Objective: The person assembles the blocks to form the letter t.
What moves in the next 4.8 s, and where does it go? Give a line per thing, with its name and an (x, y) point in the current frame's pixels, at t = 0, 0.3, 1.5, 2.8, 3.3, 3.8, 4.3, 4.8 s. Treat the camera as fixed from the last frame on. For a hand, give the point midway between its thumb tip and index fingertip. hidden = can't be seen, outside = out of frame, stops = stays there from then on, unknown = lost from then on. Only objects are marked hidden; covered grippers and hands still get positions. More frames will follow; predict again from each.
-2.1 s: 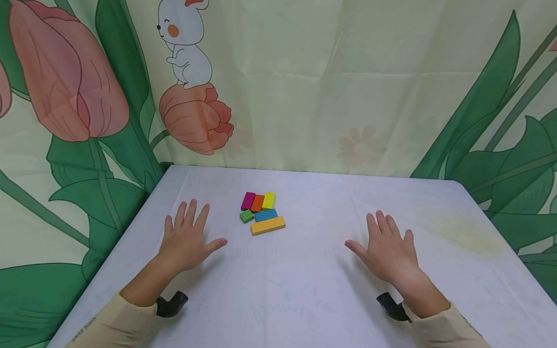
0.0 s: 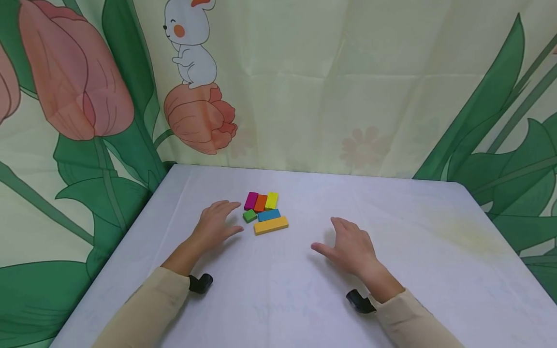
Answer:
long golden-yellow block: (271, 225) (271, 225) (272, 226) (269, 225) (273, 227) (276, 229) (277, 231) (277, 234)
left hand: (245, 218) (250, 216) (256, 216) (256, 216) (261, 217) (265, 217) stops
right hand: (328, 233) (312, 234) (284, 232) (274, 226) (277, 228) (280, 230) (281, 232) (281, 236)

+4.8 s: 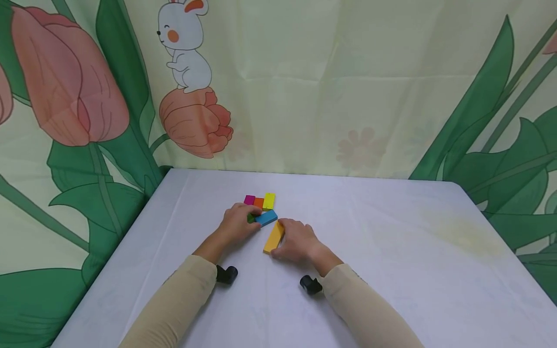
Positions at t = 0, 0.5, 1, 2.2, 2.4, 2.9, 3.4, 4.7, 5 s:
long golden-yellow block: (274, 237) (274, 239) (274, 243) (272, 258) (269, 261) (263, 267) (258, 269) (244, 263) (242, 262)
blue block: (266, 218) (267, 218) (266, 223) (258, 234) (256, 237) (251, 242) (246, 244) (236, 239) (235, 238)
left hand: (265, 220) (266, 222) (265, 227) (258, 238) (256, 240) (250, 244) (246, 246) (234, 240) (233, 239)
right hand: (278, 238) (278, 240) (278, 245) (277, 258) (275, 261) (270, 268) (264, 270) (249, 265) (248, 263)

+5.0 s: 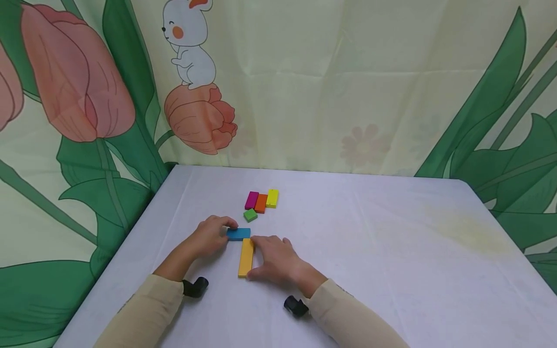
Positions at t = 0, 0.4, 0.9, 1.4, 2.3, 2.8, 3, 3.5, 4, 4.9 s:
left hand: (237, 235) (238, 235) (242, 236) (242, 235) (247, 240) stops
right hand: (251, 259) (251, 259) (252, 259) (251, 259) (252, 258) (252, 259) (252, 259) (259, 248) (270, 219) (266, 202)

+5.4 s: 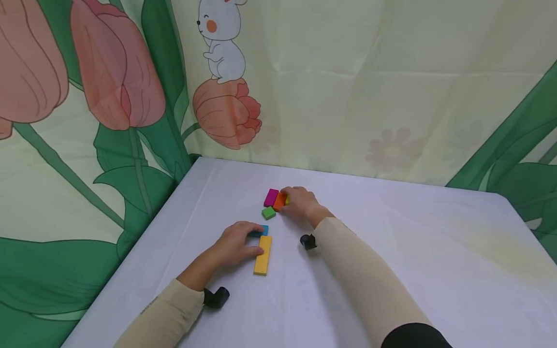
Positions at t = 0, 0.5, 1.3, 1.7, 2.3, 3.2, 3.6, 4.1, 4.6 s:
red-orange block: (279, 201) (278, 208) (278, 218) (278, 222) (279, 227) (279, 232) stops
right hand: (284, 203) (282, 210) (283, 215) (284, 220) (286, 227) (285, 233) stops

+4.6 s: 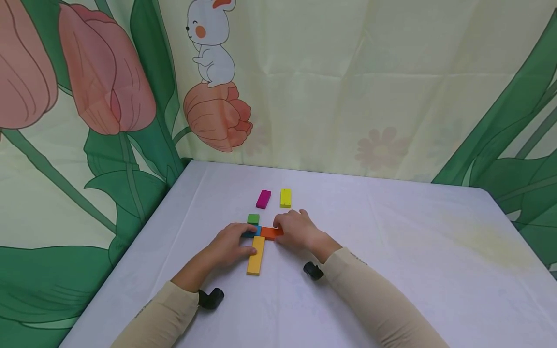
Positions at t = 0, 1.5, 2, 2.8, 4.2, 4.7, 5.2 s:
right hand: (278, 236) (279, 236) (278, 235) (278, 235) (284, 224) (298, 202) (294, 198)

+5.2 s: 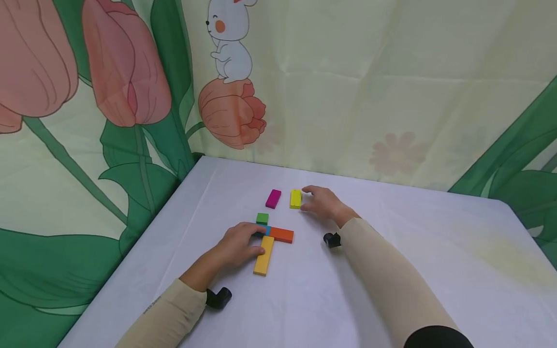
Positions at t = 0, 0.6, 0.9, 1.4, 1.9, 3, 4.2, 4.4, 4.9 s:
short bright yellow block: (296, 198) (296, 199) (296, 199) (295, 201) (295, 200) (294, 201) (285, 206) (283, 209) (275, 212)
right hand: (305, 199) (303, 198) (305, 198) (302, 199) (303, 199) (300, 200) (291, 206) (288, 209) (280, 213)

